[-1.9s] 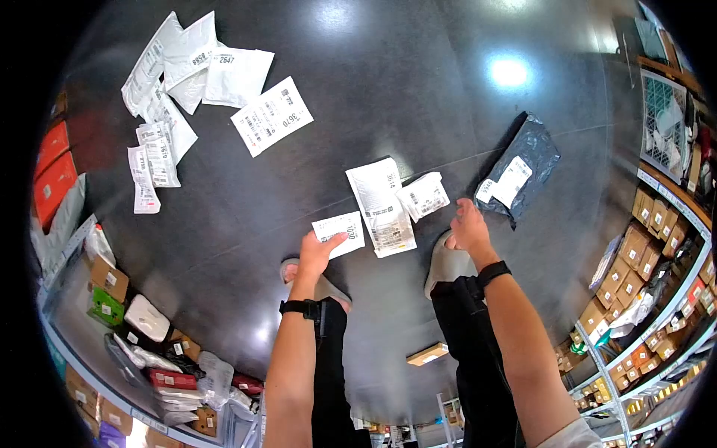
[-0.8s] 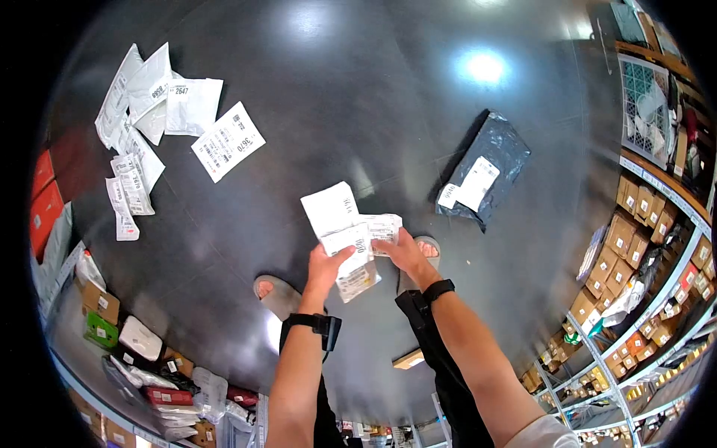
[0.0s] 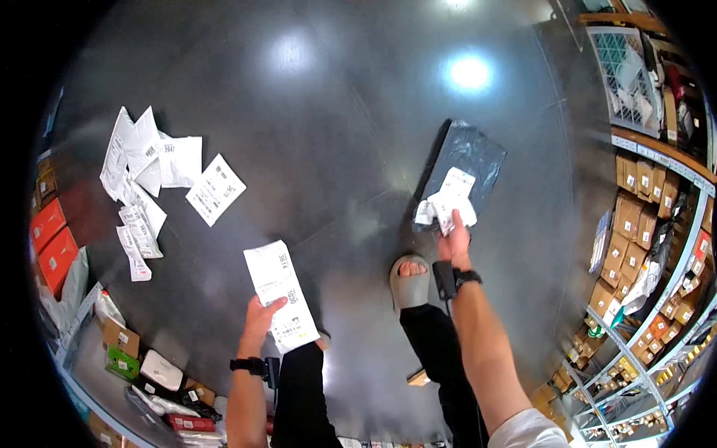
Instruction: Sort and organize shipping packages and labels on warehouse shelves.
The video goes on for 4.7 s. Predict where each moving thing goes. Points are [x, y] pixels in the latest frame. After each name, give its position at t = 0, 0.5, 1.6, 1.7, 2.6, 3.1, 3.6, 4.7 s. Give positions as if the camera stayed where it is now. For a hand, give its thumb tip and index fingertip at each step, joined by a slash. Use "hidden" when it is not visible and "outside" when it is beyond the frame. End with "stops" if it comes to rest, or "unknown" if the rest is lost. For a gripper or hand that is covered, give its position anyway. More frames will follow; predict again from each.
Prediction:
small white mailer labeled 1030: [280, 300] hidden hidden hidden hidden outside outside hidden
long white mailer labeled 3614: [278, 287] hidden hidden hidden hidden outside outside hidden
small white mailer labeled 9884: [453, 209] [619, 379] hidden hidden hidden hidden outside hidden
black plastic mailer: [462, 175] [585, 368] hidden hidden hidden hidden outside hidden
right hand: [462, 202]/[457, 196] [588, 444]/[586, 410] unknown

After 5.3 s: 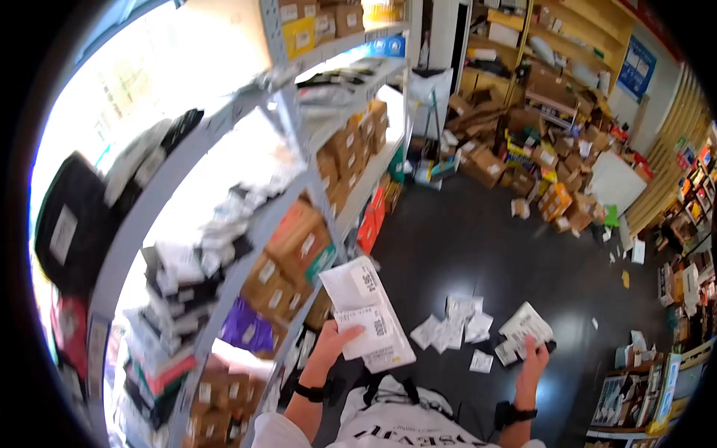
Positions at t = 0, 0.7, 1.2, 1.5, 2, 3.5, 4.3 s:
small white mailer labeled 1030: [363, 330] [413, 151] [418, 91] [404, 72] [389, 53] [381, 63] hidden
long white mailer labeled 3614: [365, 307] [418, 132] [426, 75] [430, 58] [404, 47] stops
small white mailer labeled 9884: [525, 327] [503, 152] [444, 79] [440, 79] [432, 83] [428, 79] [429, 79]
black plastic mailer: [510, 352] [494, 167] [459, 110] [442, 87] [431, 88] [431, 84] [434, 83]
left hand: [361, 327]/[365, 319] [414, 140]/[413, 138] [414, 80]/[412, 76] [422, 54]/[422, 54] [395, 41]/[393, 41] [383, 46]/[374, 52] unknown
right hand: [529, 336]/[530, 329] [507, 155]/[506, 156] [447, 78]/[446, 80] [442, 78]/[441, 80] [435, 82]/[433, 84] [431, 79]/[429, 80] [432, 78]/[430, 79]

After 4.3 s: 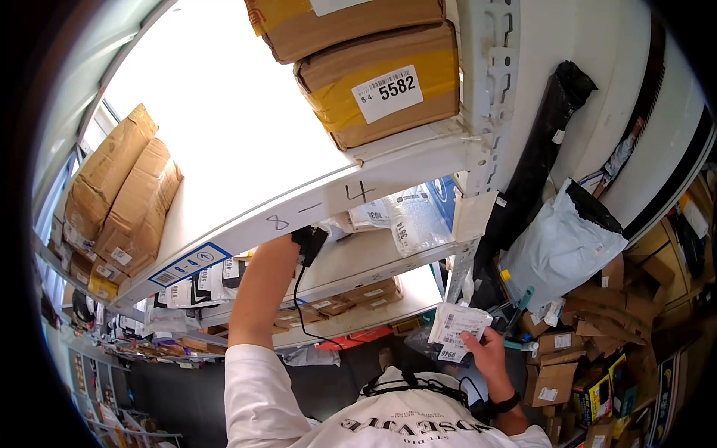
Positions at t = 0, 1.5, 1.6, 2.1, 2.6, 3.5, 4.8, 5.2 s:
small white mailer labeled 9884: [459, 326] [427, 318] [427, 318] [402, 338] [400, 337] [390, 314] [395, 303] [324, 261]
black plastic mailer: [445, 351] [417, 356] [418, 357] [442, 306] [416, 379] [403, 361] [399, 354] [400, 345]
right hand: [463, 333]/[463, 326] [441, 321]/[432, 315] [441, 320]/[431, 315] [438, 333]/[428, 313] [420, 342]/[413, 342] [412, 332]/[407, 331] [409, 324]/[401, 322] [402, 320]/[391, 317]

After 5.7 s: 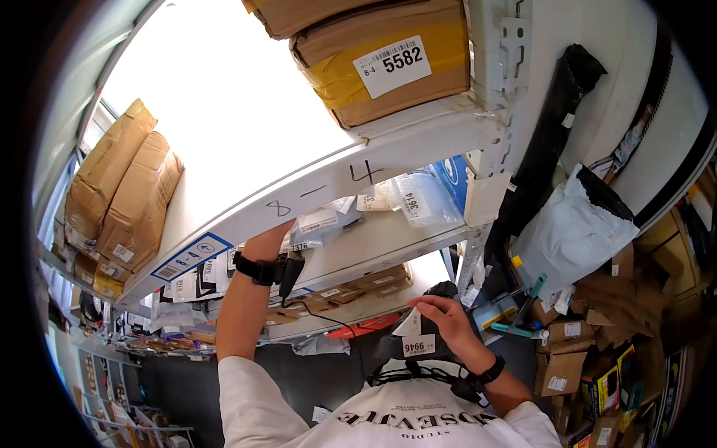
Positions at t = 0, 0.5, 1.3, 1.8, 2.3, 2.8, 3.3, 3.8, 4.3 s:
black plastic mailer: [419, 329] [428, 331] [405, 358] [345, 357] [294, 324] [241, 337] [295, 248] [312, 232] [322, 237]
left hand: [299, 176]/[293, 166] [372, 167]/[367, 158] [367, 353]/[376, 343] [326, 362]/[321, 333] [286, 339]/[288, 326] [240, 345]/[236, 330] [267, 201]/[272, 198] [272, 193]/[268, 191] [282, 208]/[279, 204]
right hand: [418, 303]/[408, 300] [439, 308]/[430, 303] [431, 342]/[428, 340] [359, 363]/[349, 345] [312, 311]/[314, 289] [318, 219]/[317, 204] [343, 171]/[341, 161] [319, 193]/[318, 182] [320, 208]/[320, 187]

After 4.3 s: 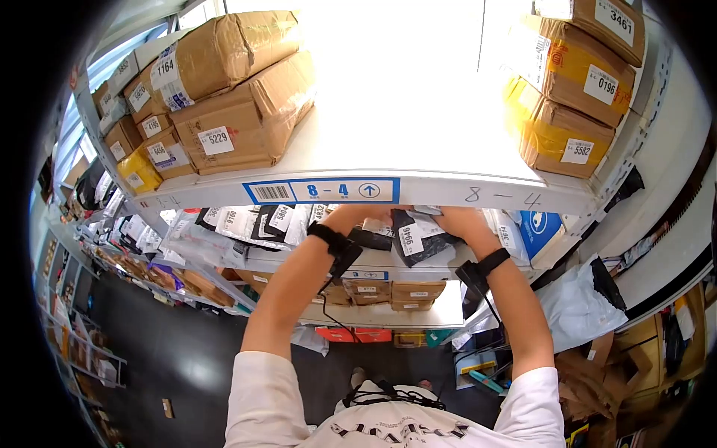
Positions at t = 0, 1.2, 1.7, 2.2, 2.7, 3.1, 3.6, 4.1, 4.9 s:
left hand: [391, 194]/[388, 190] [308, 406]/[309, 404] outside outside outside outside outside outside outside
right hand: [433, 210]/[436, 193] [424, 281]/[413, 274] [319, 425]/[323, 426] outside [280, 408]/[281, 410] [261, 408]/[264, 410] [277, 408]/[279, 405] [280, 407]/[284, 398] [272, 412]/[275, 409]

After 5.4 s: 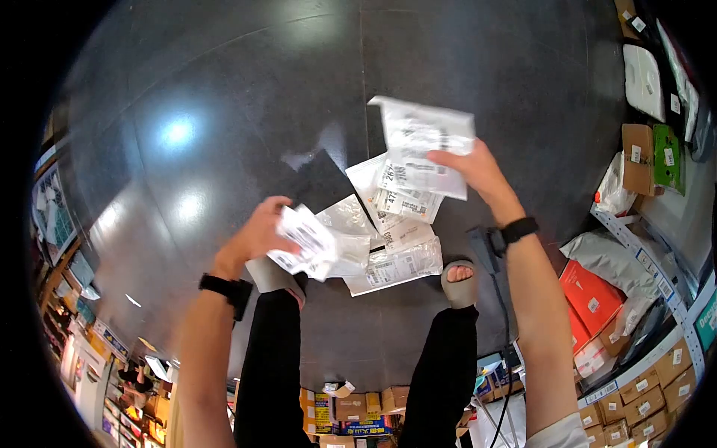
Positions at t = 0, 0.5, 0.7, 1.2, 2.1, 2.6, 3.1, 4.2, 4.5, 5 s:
bunch of small white mailers: [309, 241] [357, 258] [356, 270] [341, 278] [362, 242] [440, 426] hidden outside outside outside
bunch of large white mailers, top labeled 2135: [423, 151] [382, 189] [376, 204] [422, 211] [411, 278] [479, 397] hidden hidden outside outside
left hand: [304, 248]/[298, 229] [346, 267]/[329, 223] [347, 272]/[332, 241] [338, 285]/[324, 262] [374, 257]/[376, 232] outside/[455, 416] unknown
right hand: [425, 156]/[436, 132] [397, 198]/[424, 160] [394, 205]/[409, 180] [452, 224]/[449, 209] [418, 296]/[422, 281] [473, 420]/[477, 403] unknown

